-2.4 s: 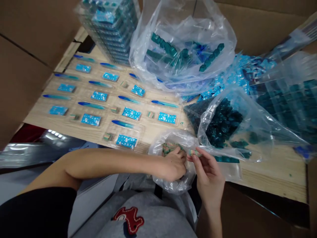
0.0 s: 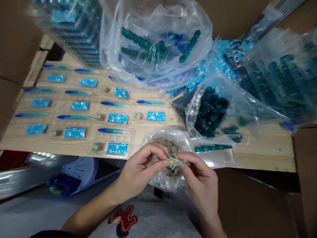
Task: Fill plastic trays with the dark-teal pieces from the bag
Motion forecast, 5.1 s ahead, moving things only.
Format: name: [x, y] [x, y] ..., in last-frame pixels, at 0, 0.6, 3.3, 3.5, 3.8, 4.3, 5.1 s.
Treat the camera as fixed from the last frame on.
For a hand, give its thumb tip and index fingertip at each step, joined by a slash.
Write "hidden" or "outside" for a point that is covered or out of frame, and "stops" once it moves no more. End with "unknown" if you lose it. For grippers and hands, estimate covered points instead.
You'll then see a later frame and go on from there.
small stack of tan-and-green packets: [175, 161] [174, 163] [58, 102] [64, 106] stops
left hand: [170, 161]/[167, 162] [168, 162]/[171, 161] [68, 100]/[65, 99] unknown

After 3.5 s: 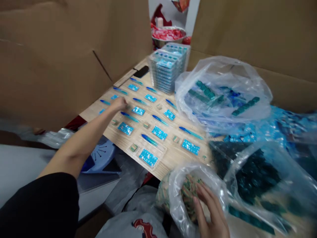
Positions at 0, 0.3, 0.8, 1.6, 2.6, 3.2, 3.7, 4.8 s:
small stack of tan-and-green packets: hidden hidden hidden [210, 201] [220, 212] [205, 205] [212, 213] [207, 205]
right hand: [195, 198]/[195, 185] [210, 201]/[207, 189] [212, 203]/[210, 190] [210, 209]/[219, 199] [214, 215]/[225, 209] [208, 219]/[212, 218] [215, 225]/[218, 228] [207, 211]/[213, 214]

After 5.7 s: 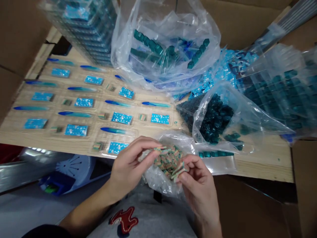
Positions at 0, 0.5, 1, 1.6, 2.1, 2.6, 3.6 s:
small stack of tan-and-green packets: [178, 172] [172, 165] [172, 165] [169, 164] [171, 173] [171, 176] [173, 167]
left hand: [158, 149]/[163, 148] [165, 167]/[174, 160] [169, 173]/[171, 162] [164, 167]/[167, 161] [167, 176]/[172, 168] [165, 181]/[172, 172] [172, 169]/[176, 159]
right hand: [178, 173]/[181, 163] [174, 168]/[176, 159] [174, 167]/[173, 153] [175, 172]/[173, 174] [174, 175]/[175, 161] [173, 181]/[177, 174] [179, 172]/[177, 162]

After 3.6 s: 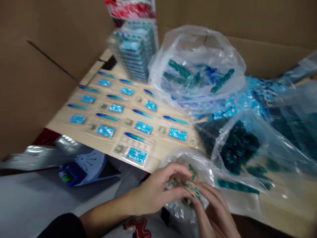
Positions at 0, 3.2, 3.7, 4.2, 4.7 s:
small stack of tan-and-green packets: [192, 189] [129, 98] stops
left hand: [191, 191]/[196, 181] [181, 183]/[182, 186] [192, 190]/[196, 185] [192, 189]/[196, 186] [185, 186]/[188, 190]
right hand: [194, 196]/[197, 185] [206, 188]/[205, 177] [199, 192]/[200, 187] [195, 192]/[197, 187] [194, 189]/[196, 186]

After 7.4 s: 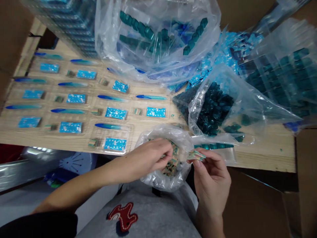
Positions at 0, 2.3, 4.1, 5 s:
small stack of tan-and-green packets: [197, 155] outside [3, 121] [3, 121]
left hand: [170, 156]/[168, 162] [2, 114]/[3, 116] unknown

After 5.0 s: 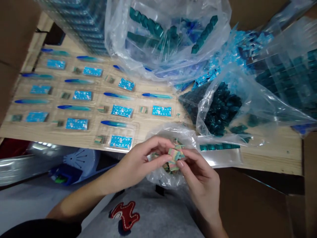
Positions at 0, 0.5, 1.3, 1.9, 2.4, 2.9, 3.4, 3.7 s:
small stack of tan-and-green packets: [175, 157] [175, 163] [178, 163] [179, 157] [175, 158] [176, 157] [178, 161] [178, 160]
left hand: [170, 157]/[175, 149] [166, 160]/[171, 158] [164, 152]/[165, 151] [170, 156]/[176, 157] [166, 154]/[177, 153] [166, 156]/[177, 152] [165, 150]/[175, 148] [171, 164]/[185, 147]
right hand: [177, 162]/[179, 152] [177, 164]/[176, 155] [186, 159]/[183, 155] [181, 161]/[186, 157] [177, 160]/[180, 156] [177, 159]/[178, 151] [179, 163]/[183, 161] [178, 165]/[184, 158]

